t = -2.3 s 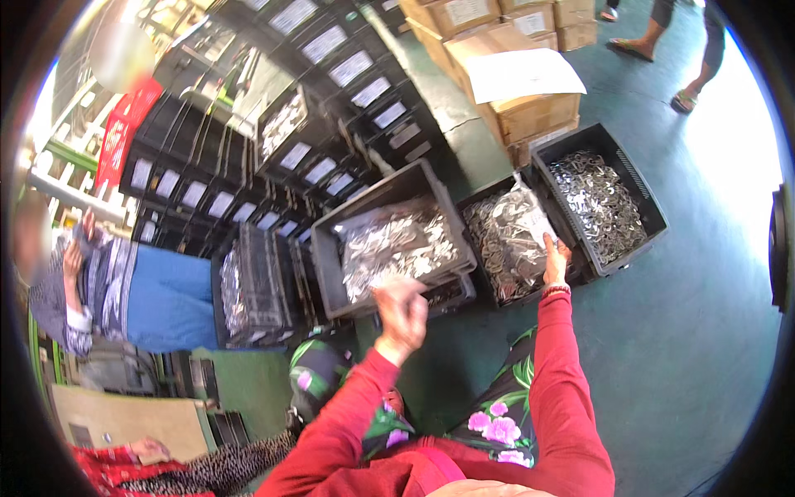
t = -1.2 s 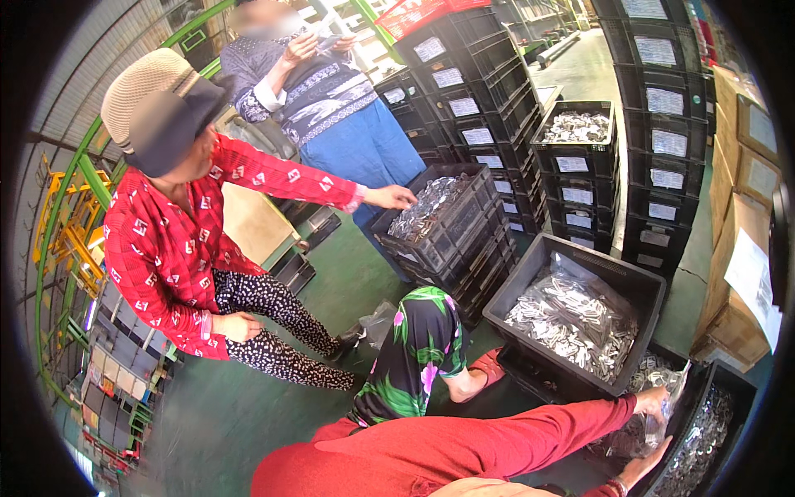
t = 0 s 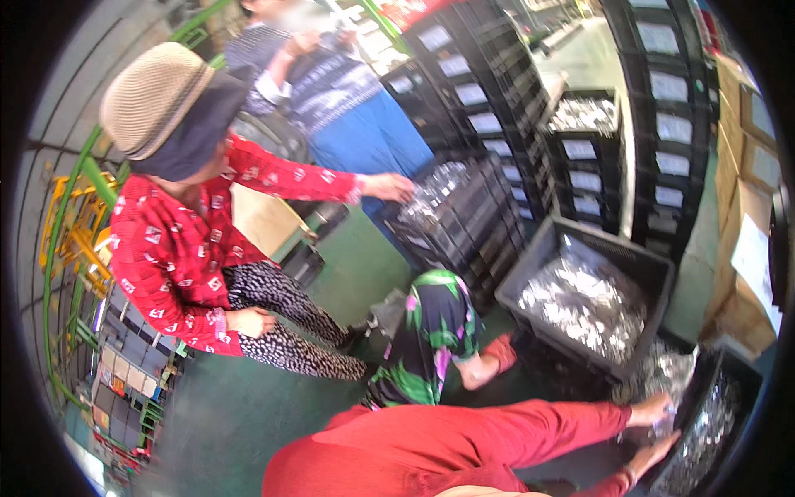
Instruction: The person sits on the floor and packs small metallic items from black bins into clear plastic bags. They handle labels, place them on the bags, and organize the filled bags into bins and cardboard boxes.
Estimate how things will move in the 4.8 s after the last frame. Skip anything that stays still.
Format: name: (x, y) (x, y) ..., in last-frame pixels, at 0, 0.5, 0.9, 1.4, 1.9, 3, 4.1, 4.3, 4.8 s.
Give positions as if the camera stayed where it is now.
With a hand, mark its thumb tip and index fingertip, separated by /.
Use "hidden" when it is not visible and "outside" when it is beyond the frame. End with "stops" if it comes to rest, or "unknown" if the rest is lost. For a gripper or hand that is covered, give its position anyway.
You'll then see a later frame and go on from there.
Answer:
clear plastic bag of metal parts: (660, 388) (657, 394) (648, 392) (651, 394) (665, 390) (647, 407) (654, 386) stops
black bin with bagged and loose metal parts: (651, 388) (651, 388) (651, 388) (651, 388) (651, 388) (651, 388) (633, 394) (631, 400) (639, 393)
white paper label: hidden (633, 446) (587, 440) (582, 428) (616, 427) (581, 480) outside outside (617, 461)
left hand: (658, 413)/(659, 407) (629, 439)/(635, 434) (586, 433)/(584, 430) (580, 416)/(582, 411) (611, 414)/(613, 400) (667, 380)/(670, 373) (615, 444)/(615, 443) (622, 445)/(618, 447) (587, 428)/(602, 417)
right hand: (666, 431)/(671, 424) (668, 423)/(662, 412) (664, 412)/(663, 407) (663, 424)/(675, 420) (658, 445)/(651, 423) (588, 485)/(598, 479) outside outside (611, 471)/(617, 461)

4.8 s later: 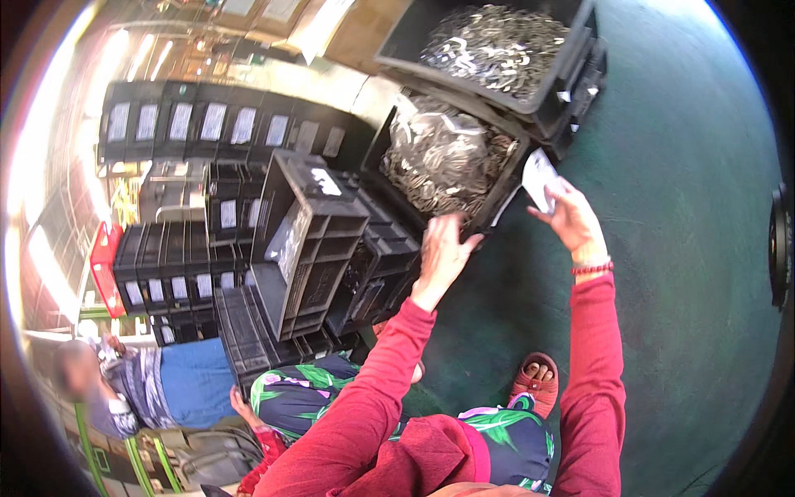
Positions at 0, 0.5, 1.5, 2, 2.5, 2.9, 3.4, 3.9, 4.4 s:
clear plastic bag of metal parts: (439, 144) (439, 144) (527, 225) (505, 227) (581, 251) (660, 279) (710, 278) (626, 274) (626, 274)
black bin with bagged and loose metal parts: (447, 162) (449, 165) (524, 242) (497, 245) (568, 291) (637, 274) (695, 293) (616, 302) (615, 293)
white paper label: (540, 180) (579, 224) (658, 298) (696, 229) hidden hidden hidden (664, 341) (642, 335)
white printed paper label: (507, 206) (507, 206) hidden hidden hidden (609, 256) (637, 269) hidden hidden
left hand: (479, 237)/(462, 218) (470, 236)/(466, 218) (551, 349)/(552, 332) (437, 194)/(429, 186) (473, 253)/(461, 233) (557, 311)/(541, 268) (540, 285)/(546, 278) (560, 274)/(562, 246) (558, 255)/(563, 238)
right hand: (554, 189)/(544, 179) (595, 231)/(589, 226) (676, 313)/(676, 314) (700, 248)/(694, 236) (703, 286)/(703, 276) (753, 276)/(745, 263) (762, 283)/(767, 269) (691, 323)/(681, 326) (672, 326)/(658, 332)

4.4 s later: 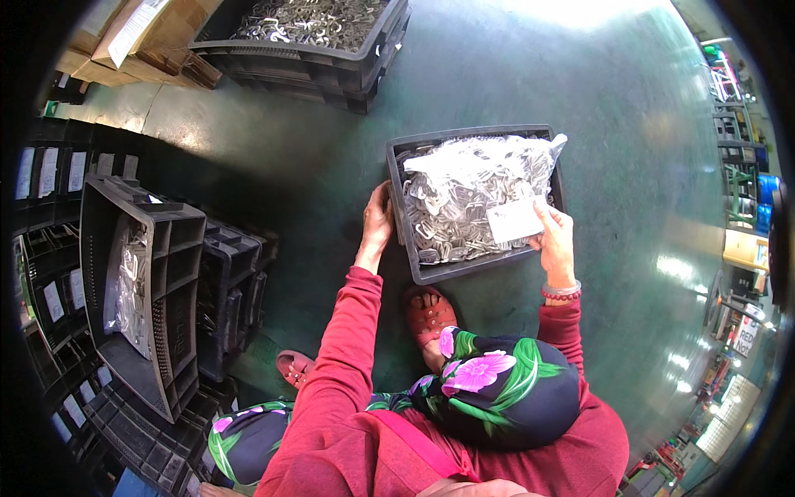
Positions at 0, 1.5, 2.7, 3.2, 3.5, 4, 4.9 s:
white paper label: (515, 220) (526, 222) (555, 214) (555, 216) (543, 210) (414, 201) (566, 262)
white printed paper label: hidden hidden (416, 201) (411, 202) (384, 212) (385, 208) (566, 263)
left hand: (392, 198)/(391, 181) (393, 192)/(396, 185) (407, 207)/(400, 194) (409, 191)/(403, 184) (365, 217)/(363, 220) (355, 212)/(355, 217) (442, 134)/(444, 105)
right hand: (540, 200)/(528, 212) (548, 207)/(536, 216) (571, 200)/(565, 201) (575, 202)/(565, 207) (564, 195)/(553, 197) (435, 180)/(418, 186) (567, 263)/(557, 251)

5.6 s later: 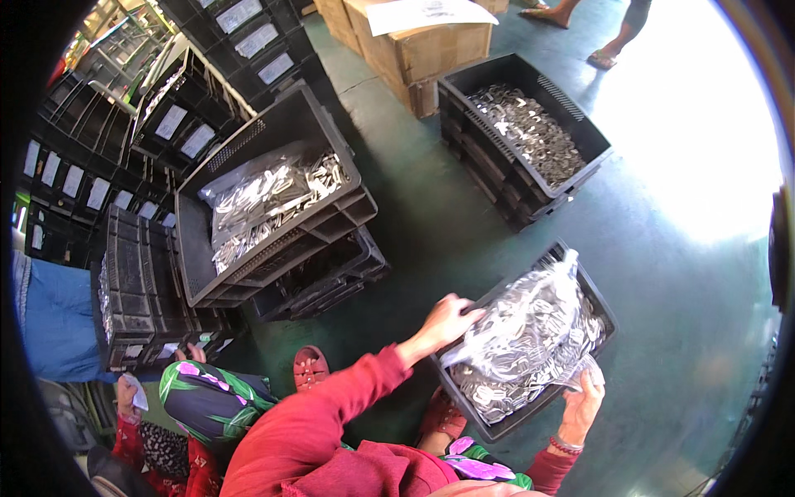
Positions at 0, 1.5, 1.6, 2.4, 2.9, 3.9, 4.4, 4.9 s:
clear plastic bag of metal parts: (524, 323) (456, 218) (456, 214) (424, 198) stops
black bin with bagged and loose metal parts: (524, 344) (466, 217) (462, 213) (446, 194) stops
white paper label: (584, 373) (474, 168) (473, 170) (560, 163) (338, 147) (47, 251) (49, 217) (47, 189)
white printed paper label: (584, 373) (474, 168) (473, 170) (560, 163) (338, 147) (47, 252) (48, 218) (47, 189)
left hand: (480, 313)/(472, 309) (479, 297)/(447, 298) (472, 282)/(442, 284) (220, 285)/(227, 295) (120, 259)/(107, 263) (48, 301)/(68, 252) (44, 269)/(62, 255) (39, 214)/(50, 203)
right hand: (584, 373)/(586, 361) (481, 162)/(477, 145) (477, 158)/(477, 138) (538, 131)/(540, 128) (320, 148)/(330, 140) (40, 239)/(45, 236) (44, 183)/(53, 197) (64, 130)/(85, 129)

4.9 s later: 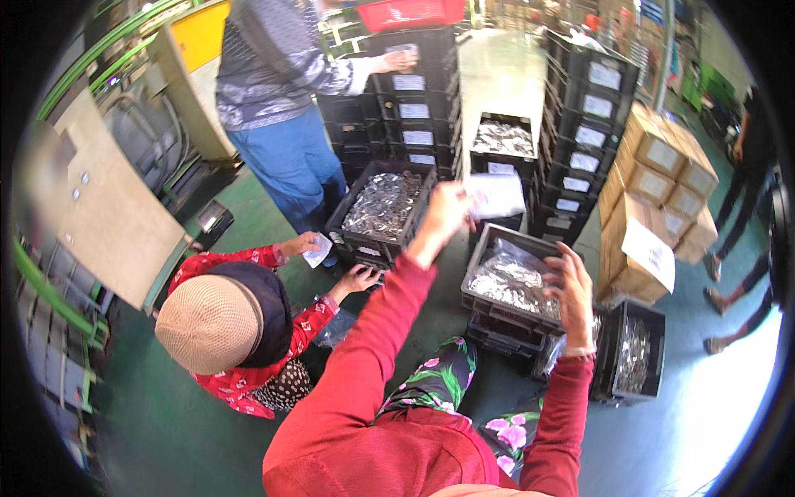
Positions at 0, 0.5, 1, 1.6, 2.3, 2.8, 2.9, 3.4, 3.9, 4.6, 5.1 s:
white paper label: (496, 195) (375, 74) (335, 74) (339, 64) hidden hidden hidden hidden hidden hidden hidden
white printed paper label: (496, 195) (375, 74) (335, 74) (339, 64) hidden hidden hidden hidden hidden hidden hidden
left hand: (481, 195)/(483, 195) (367, 81)/(365, 81) (331, 77)/(333, 76) (335, 74)/(335, 72) (448, 136)/(455, 140) (562, 325)/(575, 309) (562, 326)/(576, 310) (570, 331)/(584, 311) (575, 322)/(585, 305) (571, 333)/(576, 322) (598, 379)/(596, 376)
right hand: (566, 258)/(557, 248) (539, 426)/(549, 414) (538, 416)/(546, 405) (534, 419)/(543, 408) (534, 421)/(544, 410) (593, 408)/(593, 403) (599, 400)/(598, 396) (604, 394)/(604, 394) (605, 396)/(606, 396) (620, 386)/(631, 375) (627, 380)/(632, 371)

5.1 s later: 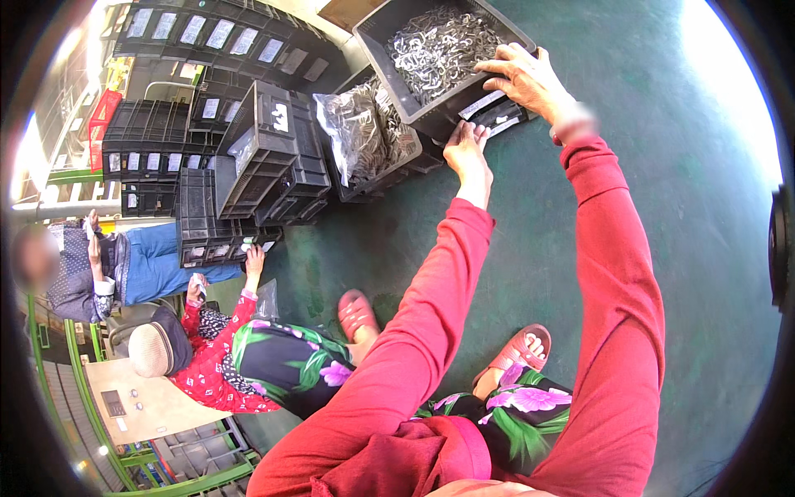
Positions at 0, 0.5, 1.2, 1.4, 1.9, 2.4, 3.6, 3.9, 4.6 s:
left hand: (467, 122)/(468, 119) (438, 91)/(434, 82) (465, 117)/(458, 83) (456, 106)/(450, 72) (463, 114)/(458, 81) (463, 113)/(456, 85) (475, 115)/(469, 81) (464, 113)/(460, 83) (464, 112)/(460, 81)
right hand: (492, 77)/(483, 58) (513, 120)/(510, 98) (504, 122)/(512, 98) (506, 114)/(517, 88) (502, 114)/(513, 96) (501, 111)/(506, 96) (513, 105)/(516, 102) (501, 102)/(510, 97) (492, 102)/(504, 98)

